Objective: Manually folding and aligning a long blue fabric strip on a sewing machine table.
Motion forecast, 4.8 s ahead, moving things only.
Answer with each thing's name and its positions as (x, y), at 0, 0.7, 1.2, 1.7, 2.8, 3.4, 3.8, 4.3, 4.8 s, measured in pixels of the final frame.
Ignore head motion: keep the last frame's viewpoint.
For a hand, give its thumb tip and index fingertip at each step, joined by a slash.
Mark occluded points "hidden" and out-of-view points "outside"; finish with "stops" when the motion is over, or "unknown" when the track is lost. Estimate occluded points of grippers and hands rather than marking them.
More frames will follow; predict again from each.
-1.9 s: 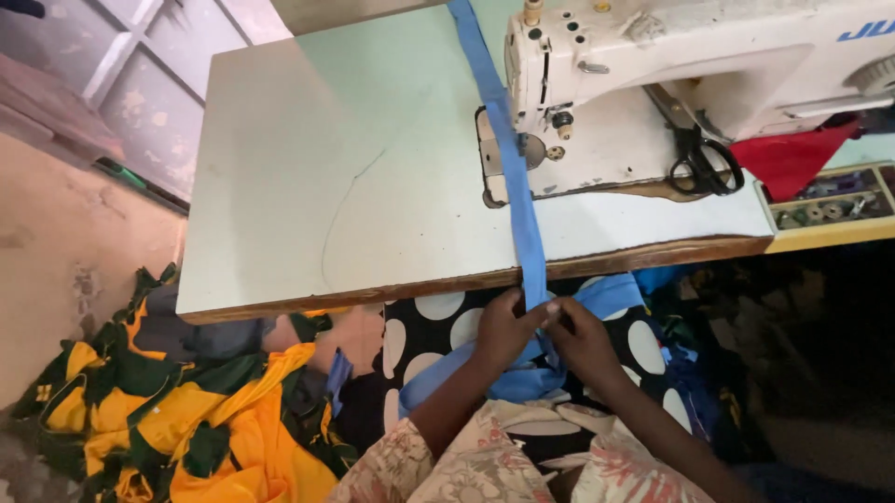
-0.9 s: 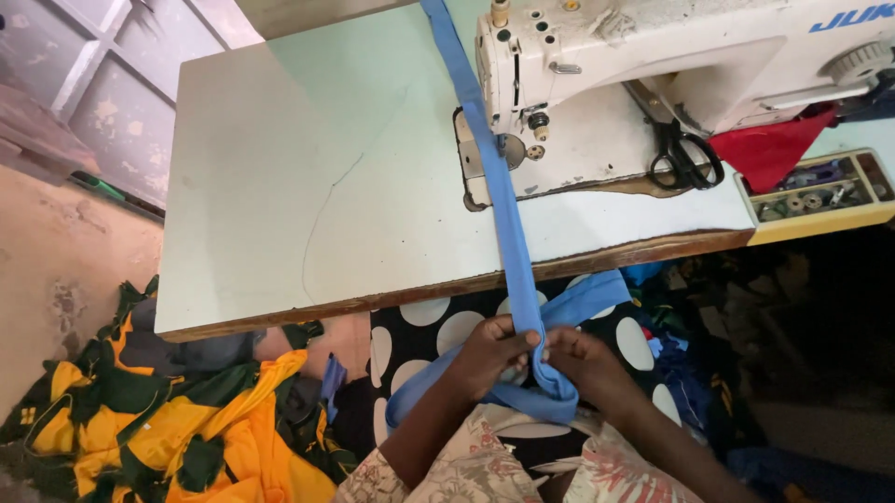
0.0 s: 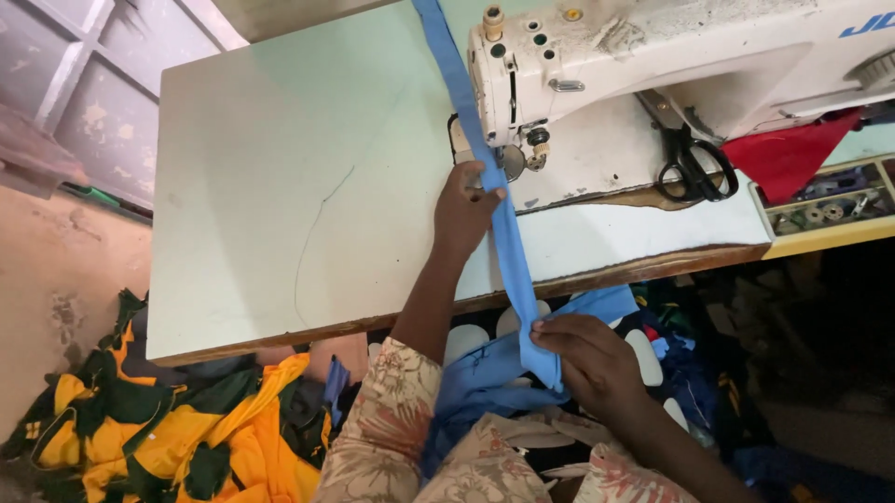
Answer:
long blue fabric strip: (510, 251) (515, 264) (511, 249) (504, 224) (545, 255) (523, 270) (513, 265) (508, 247) (489, 232)
left hand: (499, 190)/(487, 169) (514, 225)/(510, 200) (512, 244)/(505, 211) (498, 170)/(488, 134) (514, 284)/(514, 283) (547, 339)/(546, 341) (537, 349)/(541, 353) (505, 283)/(512, 295) (468, 181)/(464, 169)
right hand: (555, 348)/(536, 339) (550, 346)/(532, 336) (552, 337)/(532, 328) (526, 264)/(512, 253) (583, 319)/(598, 316) (581, 340)/(577, 342) (547, 370)/(532, 369) (541, 325)/(527, 310) (540, 320)/(523, 307)

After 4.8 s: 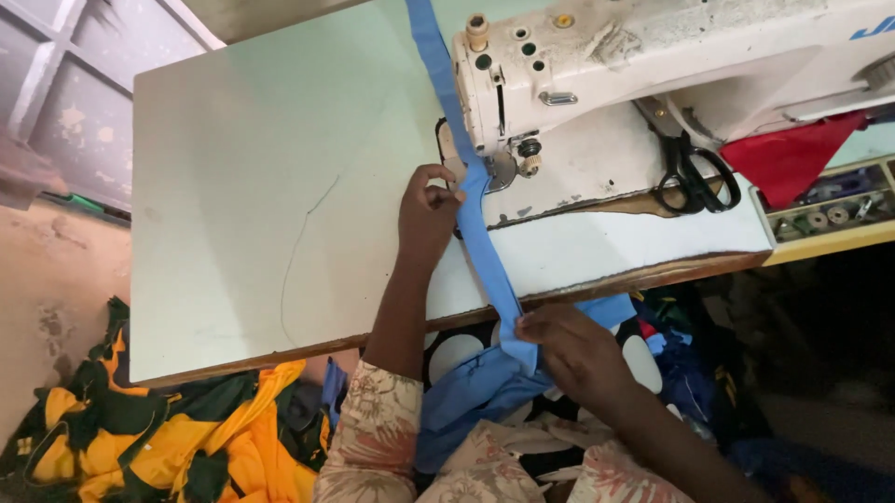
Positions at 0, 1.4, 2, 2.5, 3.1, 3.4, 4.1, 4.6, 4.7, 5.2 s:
long blue fabric strip: (481, 251) (497, 264) (501, 269) (505, 279) (508, 273) (505, 274) (506, 276) (503, 258) (501, 250) (497, 239)
left hand: (459, 196)/(454, 184) (487, 227)/(496, 208) (494, 236)/(506, 225) (517, 246)/(498, 234) (493, 241)/(508, 226) (502, 249)/(502, 236) (500, 248)/(504, 241) (506, 221)/(497, 205) (500, 204)/(493, 188) (485, 175)/(476, 161)
right hand: (536, 344)/(518, 331) (540, 356)/(521, 344) (538, 356)/(519, 345) (545, 361)/(524, 348) (544, 359)/(529, 344) (536, 360)/(524, 342) (539, 365)/(527, 346) (532, 328)/(518, 311) (528, 311)/(513, 294) (530, 269)/(514, 260)

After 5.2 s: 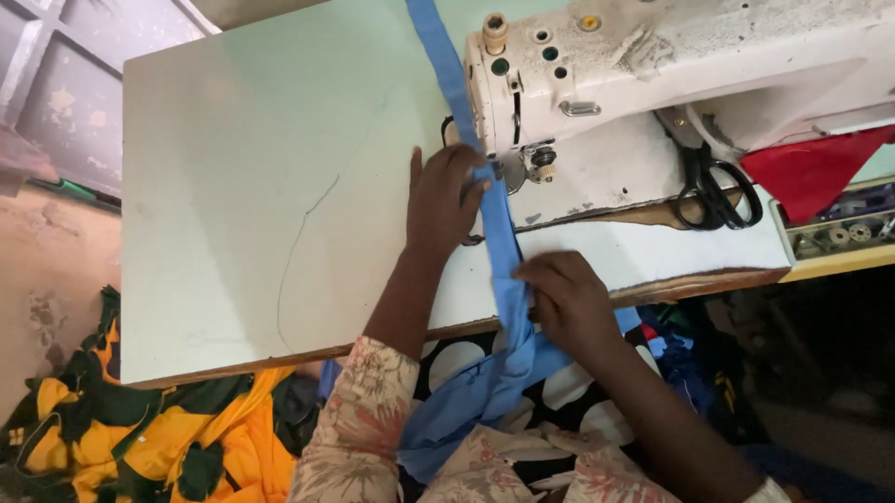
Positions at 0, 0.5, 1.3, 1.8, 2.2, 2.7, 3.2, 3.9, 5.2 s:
long blue fabric strip: (502, 249) (519, 314) (519, 300) (509, 317) (507, 317) (509, 316) (504, 306) (506, 306) (502, 254)
left hand: (491, 181)/(482, 166) (520, 292)/(520, 264) (565, 385)/(553, 380) (540, 443)/(554, 422) (544, 441)/(536, 446) (511, 293)/(488, 246) (506, 288)/(488, 255) (516, 287)/(514, 267) (509, 208)/(490, 181)
right hand: (536, 282)/(520, 272) (556, 364)/(528, 372) (566, 389)/(568, 375) (549, 441)/(529, 430) (538, 433)/(530, 408) (545, 416)/(527, 414) (532, 401)/(516, 394) (531, 409)/(515, 391) (522, 294)/(509, 282)

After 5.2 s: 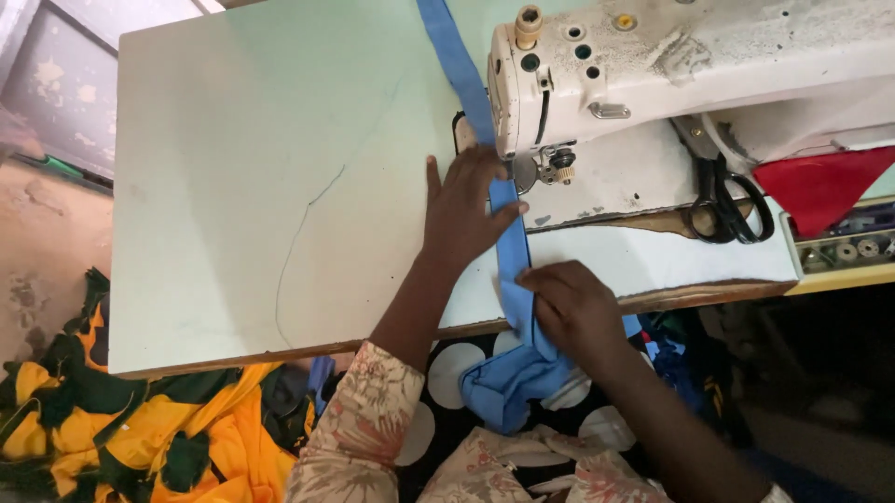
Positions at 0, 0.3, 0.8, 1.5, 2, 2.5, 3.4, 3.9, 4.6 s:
long blue fabric strip: (513, 251) (507, 237) (516, 270) (515, 286) (525, 302) (530, 319) (518, 306) (526, 308) (515, 299)
left hand: (523, 205)/(504, 176) (516, 186)/(481, 138) (521, 300)/(501, 284) (524, 348)/(522, 350) (554, 373)/(542, 370) (555, 395)/(552, 378) (544, 422)/(540, 430) (516, 301)/(505, 307) (514, 279)/(496, 250)
right hand: (533, 293)/(519, 280) (527, 251)/(514, 239) (549, 339)/(549, 330) (545, 366)/(540, 358) (557, 380)/(540, 377) (563, 412)/(568, 402) (554, 411)/(541, 385) (558, 422)/(545, 409) (549, 401)/(527, 394)

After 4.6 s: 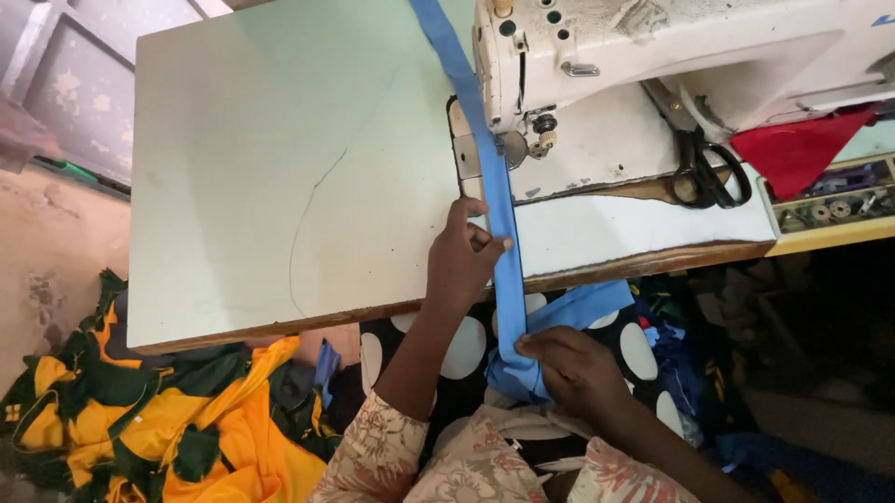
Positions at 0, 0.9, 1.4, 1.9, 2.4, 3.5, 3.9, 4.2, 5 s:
long blue fabric strip: (506, 260) (505, 235) (506, 216) (502, 198) (499, 191) (437, 269) (488, 312) (527, 309) (511, 297)
left hand: (505, 240)/(487, 215) (520, 194)/(505, 162) (528, 232)/(514, 195) (520, 205)/(507, 167) (517, 158)/(486, 117) (212, 442)/(212, 406) outside (377, 382)/(442, 355) (527, 351)/(531, 346)
right hand: (541, 355)/(520, 348) (528, 301)/(515, 288) (523, 281)/(518, 273) (519, 249)/(511, 237) (499, 248)/(498, 235) (632, 165)/(624, 182) (584, 267)/(571, 269) (550, 352)/(509, 373) (607, 356)/(587, 368)

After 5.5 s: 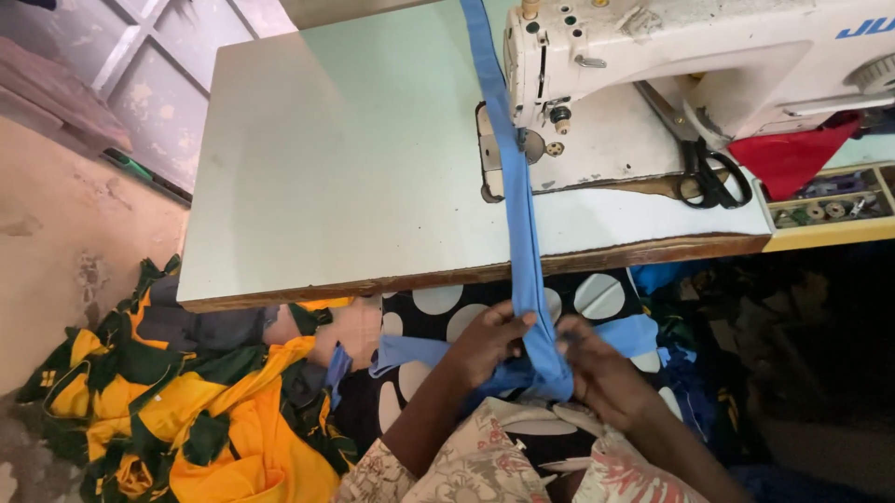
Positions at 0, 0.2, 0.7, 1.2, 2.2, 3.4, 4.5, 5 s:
long blue fabric strip: (524, 263) (523, 255) (531, 242) (517, 233) (520, 223) (541, 265) (449, 272) (439, 294)
black-handled scissors: (698, 154) (698, 154) (698, 154) (698, 154) (698, 154) (698, 154) (670, 217) (515, 345)
left hand: (543, 316)/(547, 312) (541, 322)/(543, 323) (524, 202)/(512, 199) (507, 195)/(507, 171) (520, 161)/(513, 130) (543, 257)/(529, 243) (390, 283)/(403, 283) (402, 280)/(408, 288)
right hand: (556, 347)/(556, 333) (547, 346)/(543, 326) (547, 304)/(537, 280) (534, 315)/(531, 298) (533, 214)/(518, 203) (540, 300)/(533, 292) (657, 272)/(676, 251) (540, 365)/(521, 385)

